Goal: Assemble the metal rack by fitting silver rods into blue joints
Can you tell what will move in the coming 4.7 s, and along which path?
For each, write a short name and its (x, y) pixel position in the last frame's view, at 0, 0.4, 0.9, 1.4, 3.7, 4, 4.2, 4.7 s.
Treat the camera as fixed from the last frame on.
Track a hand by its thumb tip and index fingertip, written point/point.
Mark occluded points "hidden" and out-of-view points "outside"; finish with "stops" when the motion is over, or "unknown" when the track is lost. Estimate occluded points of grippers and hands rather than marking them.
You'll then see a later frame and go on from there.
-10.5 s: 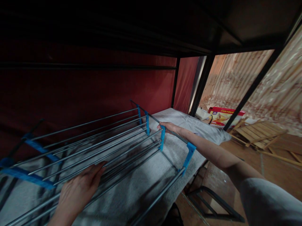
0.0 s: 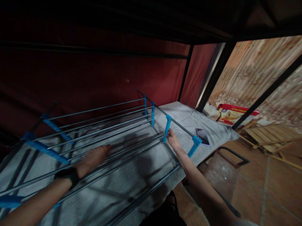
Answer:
metal rack with blue joints: (112, 138) (114, 138) (114, 141) (113, 141) (112, 144) (110, 141) stops
thin silver rod: hidden hidden hidden hidden hidden (105, 144) (106, 147) (105, 151)
thin silver rod: hidden (110, 155) (117, 159) (117, 159) (111, 157) hidden hidden hidden
right hand: (166, 137)/(164, 129) (166, 137)/(164, 130) (167, 137)/(165, 131) (165, 135)/(164, 132) (163, 135)/(163, 130) (166, 130)/(164, 123) (166, 129)/(164, 122) (165, 128)/(164, 120)

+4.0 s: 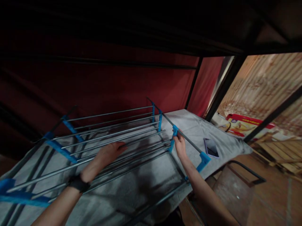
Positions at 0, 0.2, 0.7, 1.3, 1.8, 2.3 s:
metal rack with blue joints: (120, 144) (121, 145) (120, 145) (120, 146) (121, 145) (125, 152)
thin silver rod: (116, 148) (117, 150) (117, 154) (116, 156) (117, 151) (121, 154)
left hand: (125, 147)/(125, 148) (127, 149)/(126, 148) (124, 154)/(124, 152) (125, 155)/(125, 153) (125, 151)/(126, 151) (126, 156)/(128, 154)
right hand: (174, 137)/(173, 131) (175, 136)/(173, 129) (174, 136)/(172, 128) (173, 135)/(172, 129) (173, 135)/(172, 129) (170, 151)/(172, 143)

